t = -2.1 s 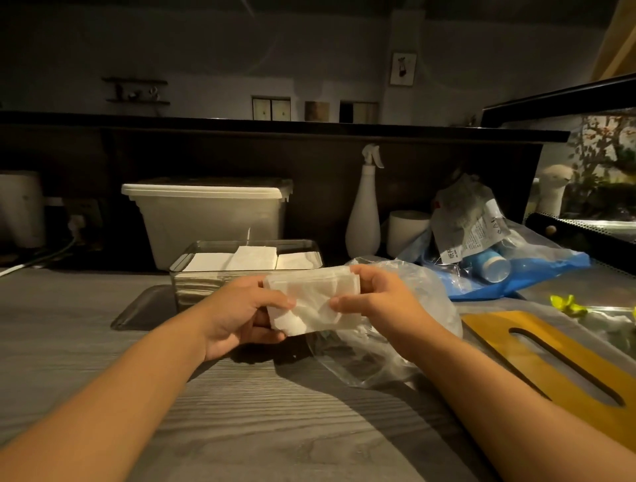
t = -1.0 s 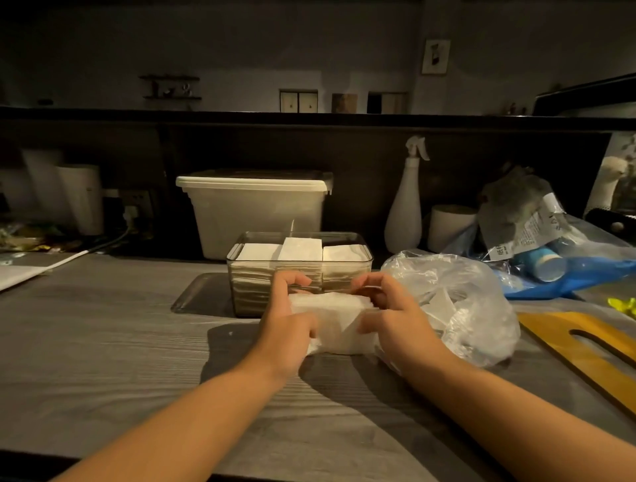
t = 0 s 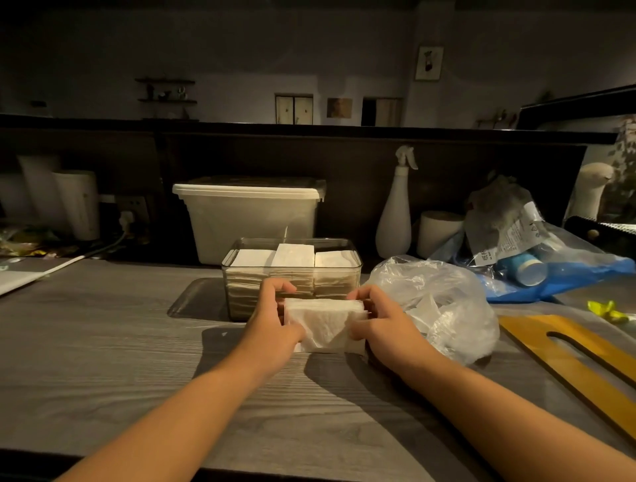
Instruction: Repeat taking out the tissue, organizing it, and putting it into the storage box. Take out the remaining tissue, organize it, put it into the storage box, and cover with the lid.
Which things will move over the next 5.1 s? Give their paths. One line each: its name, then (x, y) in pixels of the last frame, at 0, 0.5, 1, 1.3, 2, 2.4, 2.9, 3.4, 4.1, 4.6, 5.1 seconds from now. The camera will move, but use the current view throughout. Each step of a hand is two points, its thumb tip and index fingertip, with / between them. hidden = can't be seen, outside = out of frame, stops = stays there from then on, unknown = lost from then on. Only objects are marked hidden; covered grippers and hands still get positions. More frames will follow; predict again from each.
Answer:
stack of white folded tissues: (325, 324) (335, 294) (330, 216) (330, 228) (341, 255) (336, 257) (337, 262) (336, 258) (334, 253) stops
bunch of loose white tissues: (432, 318) (432, 318) (432, 318) (432, 318) (432, 318) (432, 318) (432, 318) (432, 318) (432, 318) (432, 318) (445, 325)
clear plastic bag: (437, 310) (437, 310) (437, 310) (437, 310) (437, 310) (437, 310) (437, 310) (420, 311) (438, 307) (446, 305) (445, 315)
left hand: (300, 333)/(299, 290) (306, 299)/(293, 262) (310, 229)/(303, 208) (318, 232)/(305, 226) (337, 250)/(333, 253) (332, 259)/(334, 246) (331, 265)/(335, 252) (372, 246)/(384, 237) (428, 325)/(430, 280) (435, 346)/(440, 266) (429, 353)/(434, 272)
right hand: (350, 329)/(342, 301) (364, 304)/(363, 285) (349, 202)/(351, 189) (331, 206)/(335, 199) (328, 242)/(322, 234) (330, 259)/(326, 242) (330, 272)/(327, 252) (390, 243)/(385, 241) (463, 311)/(451, 299) (439, 335)/(437, 295) (452, 340)/(444, 306)

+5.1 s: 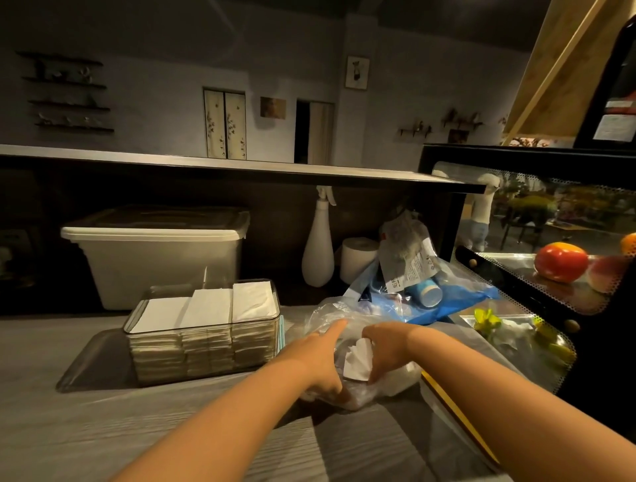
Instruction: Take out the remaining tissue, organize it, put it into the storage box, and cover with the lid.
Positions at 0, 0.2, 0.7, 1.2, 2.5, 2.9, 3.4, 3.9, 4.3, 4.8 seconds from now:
bunch of loose white tissues: (359, 360) (365, 363) (364, 371) (346, 319) (309, 335) (307, 337) (303, 338) (301, 328) (302, 342) (300, 340)
clear plastic bag: (358, 353) (361, 358) (364, 366) (363, 386) (323, 417) stops
left hand: (342, 395)/(348, 312) (342, 398)/(348, 315) (339, 405)/(345, 323) (341, 361)/(331, 322) (296, 344)/(305, 331) (292, 333)/(298, 325) (296, 328)/(297, 317) (277, 313)/(293, 323) (279, 317)/(297, 322) (296, 326)/(302, 319)
right hand: (363, 376)/(359, 340) (369, 383)/(364, 341) (379, 379)/(363, 352) (347, 325)/(341, 313) (321, 326)/(318, 309) (338, 337)/(332, 333) (333, 309)/(326, 310) (324, 306)/(325, 306) (307, 321)/(309, 322) (306, 319)/(313, 315)

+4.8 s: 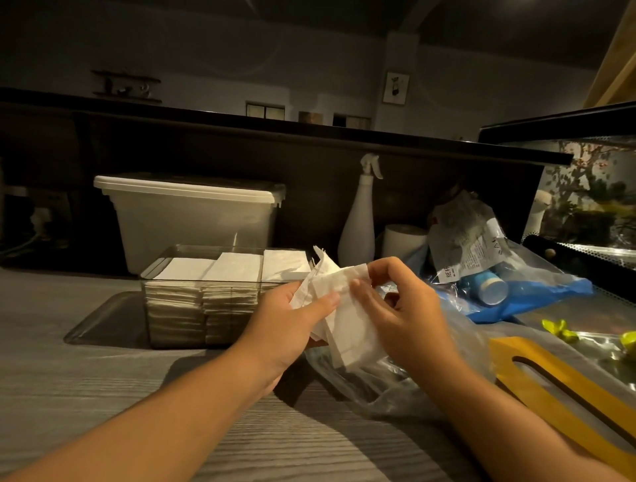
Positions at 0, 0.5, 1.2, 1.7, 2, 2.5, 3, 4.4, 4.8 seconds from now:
bunch of loose white tissues: (341, 310) (336, 302) (354, 289) (348, 299) (357, 292) (347, 294) (348, 294) (273, 347) (271, 350)
left hand: (337, 289)/(344, 283) (334, 295)/(339, 283) (322, 272)/(333, 272) (327, 294)/(346, 285) (328, 288)/(342, 280) (322, 272)/(348, 269) (346, 294)/(353, 274) (261, 369)/(258, 303) (245, 346)/(245, 305)
right hand: (351, 281)/(359, 277) (346, 293)/(357, 282) (381, 278)/(384, 272) (367, 281)/(357, 272) (384, 268)/(384, 268) (362, 274)/(370, 276) (368, 278)/(366, 271) (285, 378)/(280, 321) (296, 357)/(291, 338)

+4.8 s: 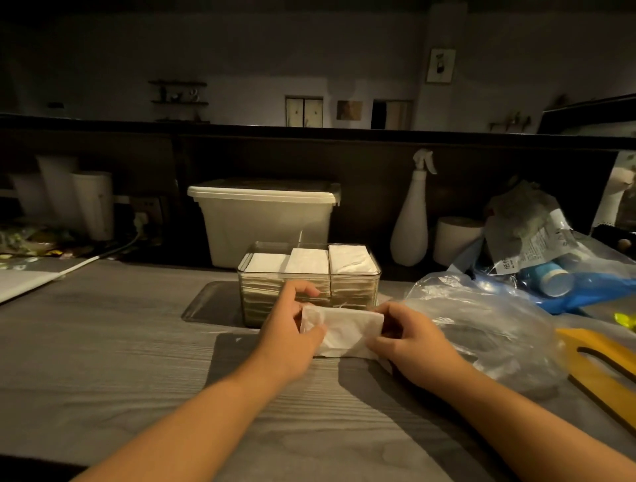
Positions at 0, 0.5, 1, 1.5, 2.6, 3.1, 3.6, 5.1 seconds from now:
bunch of loose white tissues: (343, 332) (317, 258) (273, 236) (283, 263) (260, 261) stops
clear plastic bag: (482, 330) (482, 330) (482, 330) (482, 330) (580, 210) outside outside (501, 373)
yellow slotted lid: (602, 368) (602, 368) (602, 368) (602, 368) (602, 368) (602, 368) (602, 368) outside
left hand: (324, 327)/(325, 294) (286, 256)/(276, 227) (246, 230)/(235, 219) (258, 254)/(260, 257) (336, 234)/(341, 238) (498, 276)/(502, 280) (513, 318)/(511, 257) (518, 344)/(487, 342)
right hand: (366, 338)/(362, 322) (345, 254)/(347, 240) (288, 213)/(287, 202) (281, 244)/(273, 237) (433, 216)/(434, 209) (512, 297)/(503, 279) (506, 278)/(497, 275) (546, 318)/(534, 291)

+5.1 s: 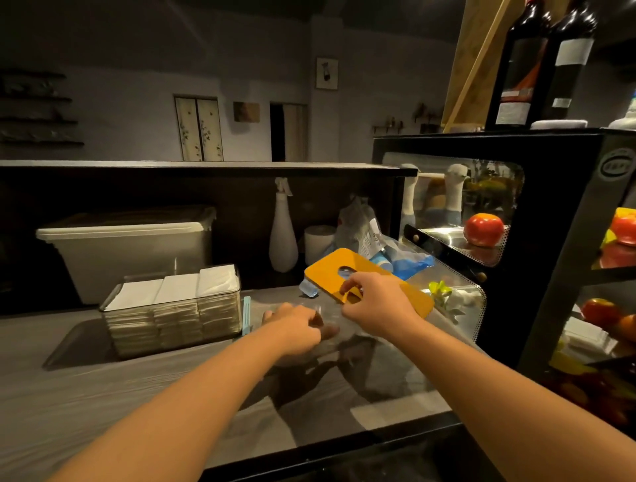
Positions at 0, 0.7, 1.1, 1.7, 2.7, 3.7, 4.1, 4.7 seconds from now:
clear plastic bag: (323, 348) (284, 347) (284, 347) (284, 347) (284, 347) (284, 347) (298, 350) (351, 313)
yellow slotted lid: (366, 282) (223, 256) (178, 263) (168, 281) (183, 283) (169, 286) stops
left hand: (332, 325)/(320, 327) (190, 285)/(205, 259) (167, 289)/(169, 269) (163, 299)/(164, 282) (185, 275)/(181, 257) (239, 306)/(248, 275) (289, 375)/(290, 307) (338, 311)/(347, 282)
right hand: (342, 305)/(339, 287) (209, 291)/(202, 280) (178, 285)/(177, 268) (178, 293)/(174, 281) (189, 274)/(201, 258) (233, 314)/(249, 283) (301, 368)/(298, 340) (386, 302)/(367, 301)

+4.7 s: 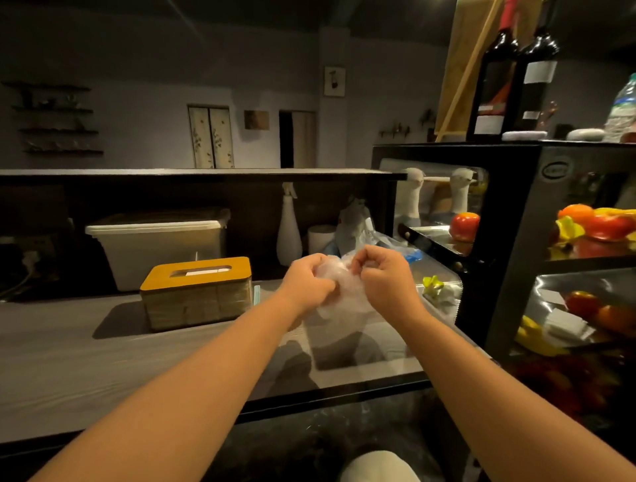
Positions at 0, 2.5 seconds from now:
clear plastic bag: (343, 288) outside
left hand: (332, 287)/(340, 264) outside
right hand: (369, 278)/(353, 276) outside

